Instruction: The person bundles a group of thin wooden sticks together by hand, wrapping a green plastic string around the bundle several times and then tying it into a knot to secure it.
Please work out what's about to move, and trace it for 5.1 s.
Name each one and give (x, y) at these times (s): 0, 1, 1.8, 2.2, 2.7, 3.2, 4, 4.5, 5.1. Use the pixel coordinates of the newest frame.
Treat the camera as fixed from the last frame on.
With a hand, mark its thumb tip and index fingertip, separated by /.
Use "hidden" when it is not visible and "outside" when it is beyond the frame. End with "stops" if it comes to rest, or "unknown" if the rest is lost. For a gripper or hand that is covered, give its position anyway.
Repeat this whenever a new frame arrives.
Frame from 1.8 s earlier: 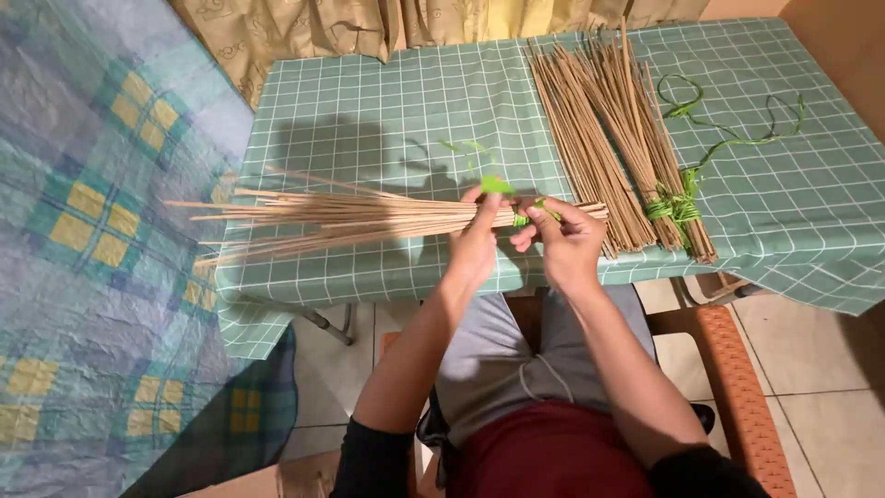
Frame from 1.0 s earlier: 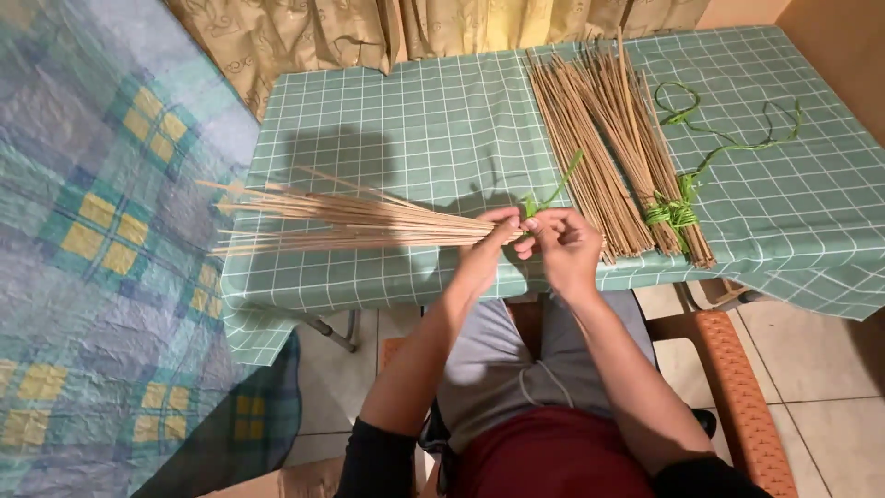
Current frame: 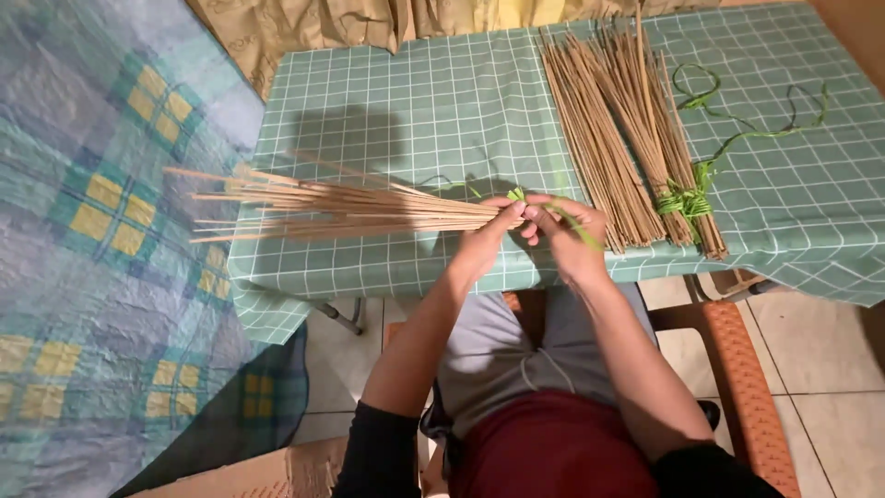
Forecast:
tied bundle of wooden sticks: (404, 212) (408, 204) (393, 201) (392, 198) (389, 197) (394, 190) (387, 189) (389, 178) (397, 179)
short green plastic string: (523, 201) (529, 197) (518, 202) (515, 198) (515, 207) (522, 209) (510, 214) (508, 218) (515, 224)
left hand: (529, 204)/(528, 207) (535, 189)/(536, 190) (504, 182)/(504, 181) (509, 182)/(508, 183) (500, 185)/(502, 183) (510, 193)/(508, 190) (507, 190)/(502, 190) (500, 186)/(498, 189) (518, 196)/(513, 201)
right hand: (528, 207)/(528, 200) (544, 199)/(530, 189) (523, 198)/(511, 188) (520, 206)/(513, 176) (532, 209)/(510, 195) (523, 207)/(500, 198) (511, 208)/(511, 195) (509, 214)/(502, 217) (522, 213)/(522, 200)

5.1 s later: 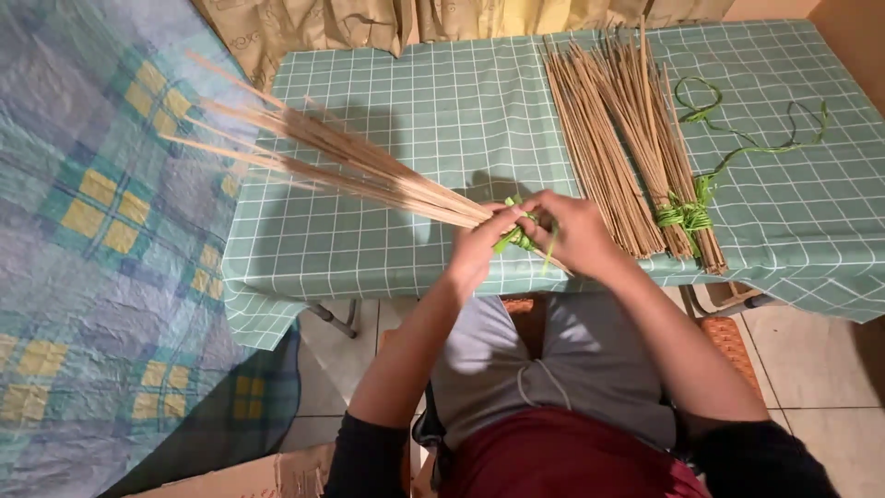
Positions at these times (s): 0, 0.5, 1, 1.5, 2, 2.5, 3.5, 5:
tied bundle of wooden sticks: (398, 187) (389, 194) (392, 202) (391, 198) (389, 195) (391, 179) (420, 175) (628, 141)
short green plastic string: (516, 235) (515, 230) (524, 222) (523, 227) (522, 234) (514, 228) (515, 244) (662, 197)
left hand: (519, 207)/(515, 211) (532, 207)/(523, 216) (532, 204)/(522, 213) (534, 214)/(521, 220) (532, 217)/(518, 224) (519, 207)/(508, 213) (506, 208)/(492, 204) (424, 291)/(425, 286)
right hand: (524, 224)/(524, 212) (535, 224)/(541, 211) (538, 212)/(539, 202) (530, 222)/(540, 222) (523, 230)/(542, 238) (526, 229)/(541, 249) (562, 253)/(558, 229) (635, 225)/(647, 205)

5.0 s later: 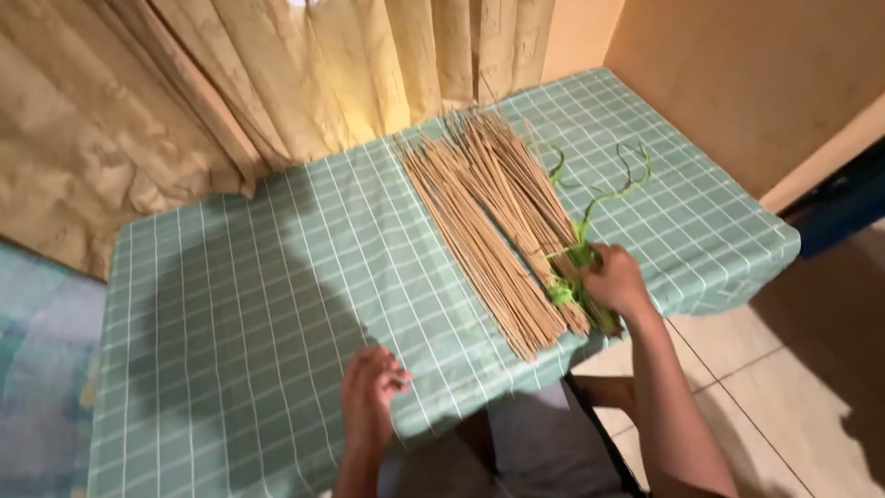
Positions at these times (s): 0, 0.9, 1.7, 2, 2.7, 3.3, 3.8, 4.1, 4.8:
tied bundle of wooden sticks: (539, 214) (601, 194) stops
short green plastic string: (582, 256) (630, 227) stops
long green plastic string: (615, 188) (642, 181) (661, 189) (660, 219) stops
small bunch of thin wooden sticks: hidden hidden hidden hidden hidden (558, 208) (379, 225) (343, 226) (430, 206)
left hand: (383, 360)/(384, 355) (413, 428)/(414, 420) (436, 292)/(438, 277) (446, 302)/(442, 277) (453, 277)/(458, 270) (452, 272)/(458, 266) (418, 245)/(442, 238) (372, 248)/(402, 269) (444, 247)/(459, 252)
right hand: (577, 271)/(586, 249) (715, 187)/(704, 177) (697, 228)/(707, 206) (674, 230)/(726, 180) (579, 277)/(577, 264) (590, 265)/(596, 262) (474, 312)/(467, 302) (492, 295)/(472, 288) (560, 270)/(572, 275)

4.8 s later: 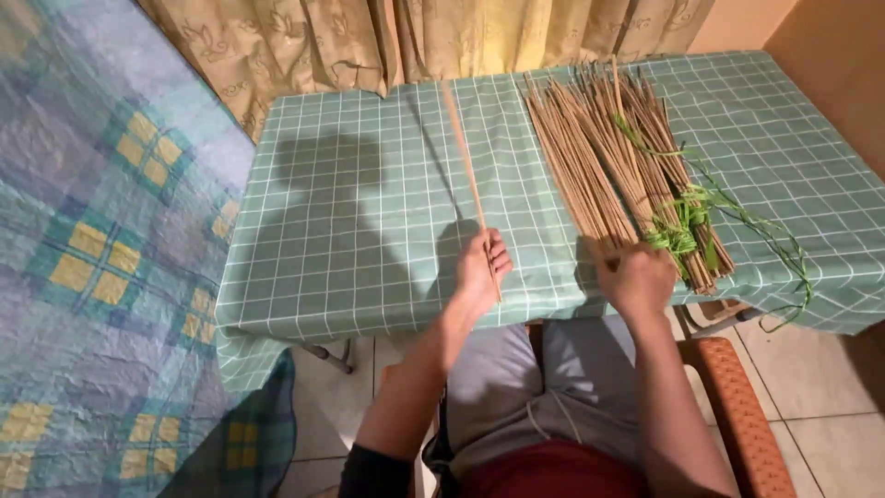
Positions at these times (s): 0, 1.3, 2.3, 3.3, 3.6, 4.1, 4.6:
small bunch of thin wooden sticks: (473, 187) (448, 170) (490, 182) (469, 162) (468, 163) (478, 176) (477, 167)
left hand: (484, 230)/(499, 235) (471, 216)/(493, 239) (504, 228)/(518, 222) (502, 226)/(514, 241) (496, 225)/(508, 245) (498, 225)/(511, 247) (513, 226)/(521, 242)
right hand: (600, 261)/(612, 267) (504, 294)/(508, 289) (602, 257)/(624, 253) (519, 299)/(530, 291) (520, 302)/(534, 291) (596, 276)/(607, 276) (549, 272)/(548, 269)

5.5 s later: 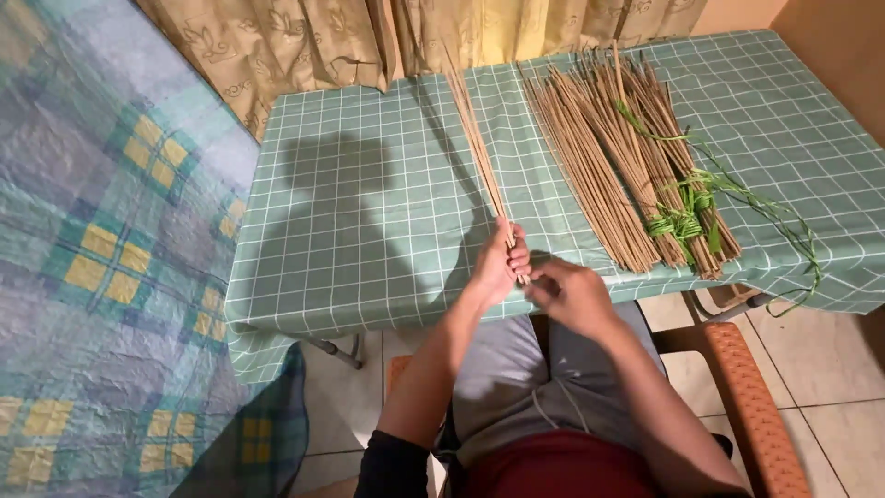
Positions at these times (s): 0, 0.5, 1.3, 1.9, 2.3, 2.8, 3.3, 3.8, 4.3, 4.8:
small bunch of thin wooden sticks: (484, 166) (499, 168) (490, 173) (499, 175) (501, 174) (512, 165) (504, 169) (505, 176) (503, 181) (486, 172)
left hand: (501, 217)/(522, 233) (503, 227)/(530, 219) (506, 223)/(520, 224) (496, 214)/(526, 221) (503, 213)/(529, 221) (528, 212)/(538, 225) (508, 213)/(531, 224) (513, 221)/(534, 227) (511, 218)/(533, 226) (517, 215)/(533, 235)
right hand: (529, 296)/(532, 278) (596, 262)/(607, 253) (597, 259)/(602, 245) (602, 248)/(607, 252) (579, 255)/(570, 255) (539, 270)/(540, 275) (531, 288)/(543, 277) (603, 250)/(608, 251) (640, 245)/(637, 241) (523, 286)/(529, 282)

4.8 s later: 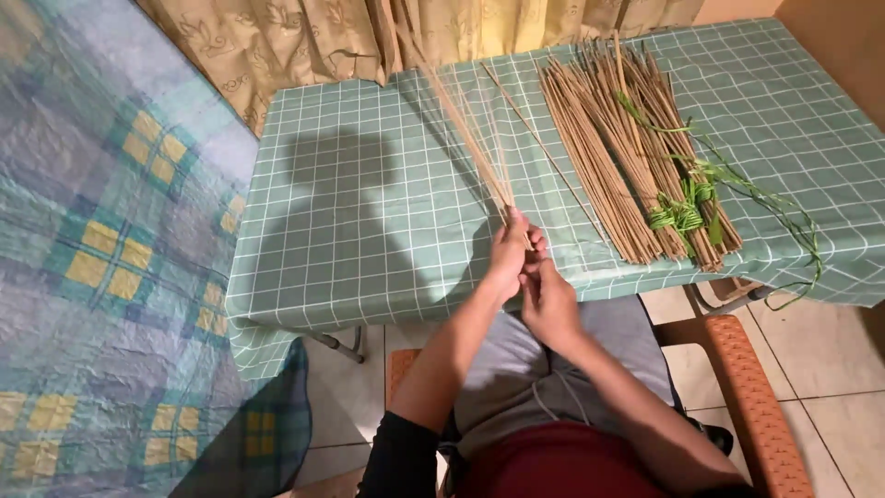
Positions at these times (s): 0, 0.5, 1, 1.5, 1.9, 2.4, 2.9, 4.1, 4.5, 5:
small bunch of thin wooden sticks: (485, 163) (494, 166) (504, 168) (494, 162) (492, 168) (490, 162) (489, 162) (498, 161) stops
left hand: (516, 206)/(532, 226) (492, 203)/(520, 240) (503, 206)/(524, 236) (503, 204)/(522, 237) (499, 204)/(522, 230) stops
right hand: (523, 277)/(529, 273) (536, 290)/(552, 263) (522, 302)/(518, 230) (520, 288)/(522, 214) (603, 234)/(608, 231) (604, 236)/(611, 234) (567, 251)/(566, 246) (575, 231)/(581, 224) (629, 237)/(632, 233) (628, 226)/(630, 225)

